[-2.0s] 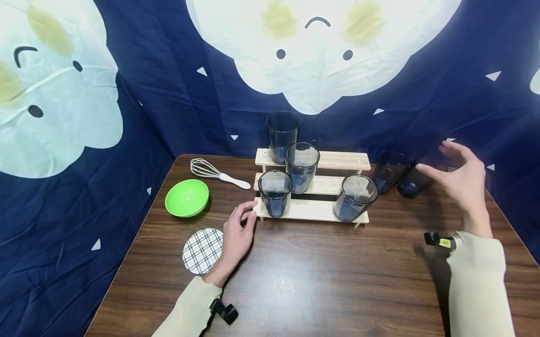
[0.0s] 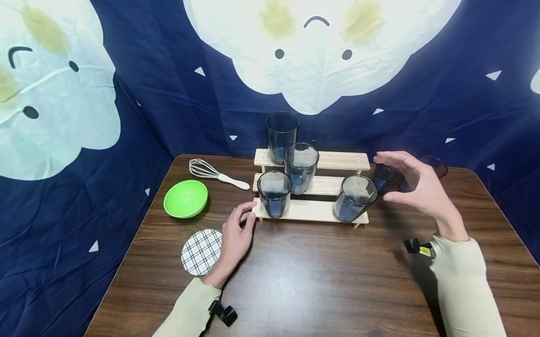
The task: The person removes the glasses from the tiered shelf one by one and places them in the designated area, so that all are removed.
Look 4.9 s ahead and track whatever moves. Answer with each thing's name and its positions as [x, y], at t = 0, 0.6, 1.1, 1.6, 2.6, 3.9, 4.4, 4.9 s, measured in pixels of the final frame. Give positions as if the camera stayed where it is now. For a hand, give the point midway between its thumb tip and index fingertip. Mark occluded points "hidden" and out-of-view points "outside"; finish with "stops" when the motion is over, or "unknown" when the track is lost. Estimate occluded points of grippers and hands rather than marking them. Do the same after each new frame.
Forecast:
dark blue drinking glass: [354, 198] [354, 198] [354, 198] [355, 198] [356, 202] [401, 191] [427, 187] [450, 186]
right hand: [375, 177] [360, 188] [352, 193] [349, 193] [349, 197] [402, 187] [429, 182] [454, 176]

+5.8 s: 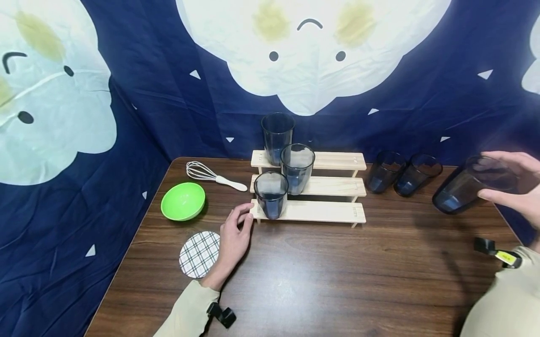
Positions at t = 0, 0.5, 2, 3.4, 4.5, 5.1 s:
dark blue drinking glass: [472, 184] [467, 186] [453, 180] [450, 180] stops
right hand: [475, 171] [473, 175] [458, 167] [459, 168] [471, 144] [461, 138]

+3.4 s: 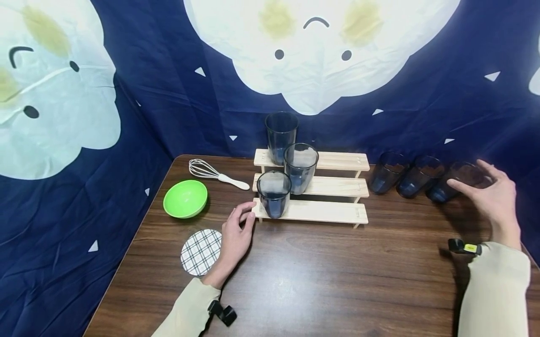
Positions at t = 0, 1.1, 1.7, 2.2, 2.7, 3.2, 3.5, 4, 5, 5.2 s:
right hand: [463, 170] [476, 147] [466, 140] [440, 139] [411, 136] [371, 138] [349, 140] [331, 138] [302, 128] [296, 125]

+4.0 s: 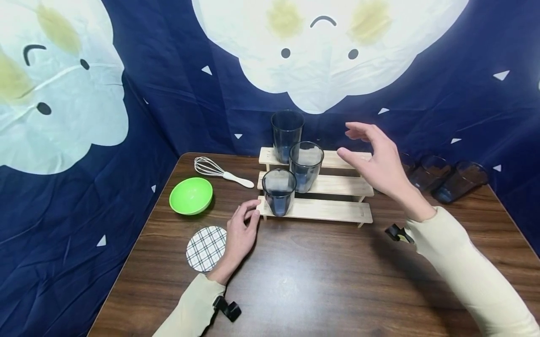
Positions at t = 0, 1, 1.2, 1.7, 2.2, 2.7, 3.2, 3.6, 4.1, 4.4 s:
dark blue drinking glass: [287, 136] [287, 136] [287, 136] [287, 136] [287, 136] [287, 136] [287, 136] [287, 136] [288, 132] [291, 125]
right hand: [337, 137] [307, 127] [302, 124] [286, 117] [278, 117] [277, 124] [276, 125] [276, 124] [276, 118] [279, 109]

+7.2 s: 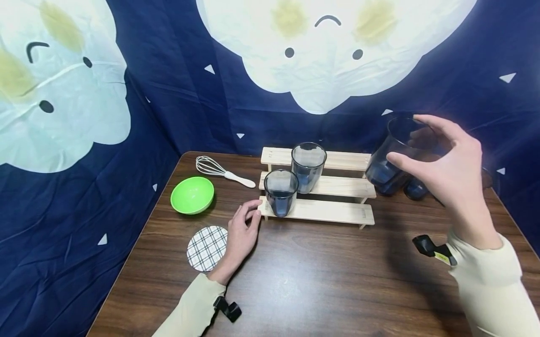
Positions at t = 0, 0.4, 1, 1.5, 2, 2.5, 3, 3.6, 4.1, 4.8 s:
dark blue drinking glass: [401, 154] [407, 165] [423, 175] [419, 183] [413, 192] [407, 198] [403, 200] stops
right hand: [396, 136] [406, 150] [423, 165] [416, 175] [413, 184] [408, 189] [403, 193] [402, 193] [401, 194] [406, 191]

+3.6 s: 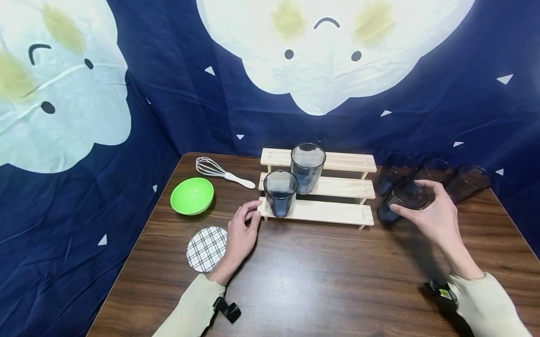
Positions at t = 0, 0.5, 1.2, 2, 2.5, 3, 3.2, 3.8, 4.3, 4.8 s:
right hand: [401, 194] [401, 194] [405, 192] [412, 180] [401, 176] [389, 175] [382, 174] [352, 176] [337, 171] [325, 163]

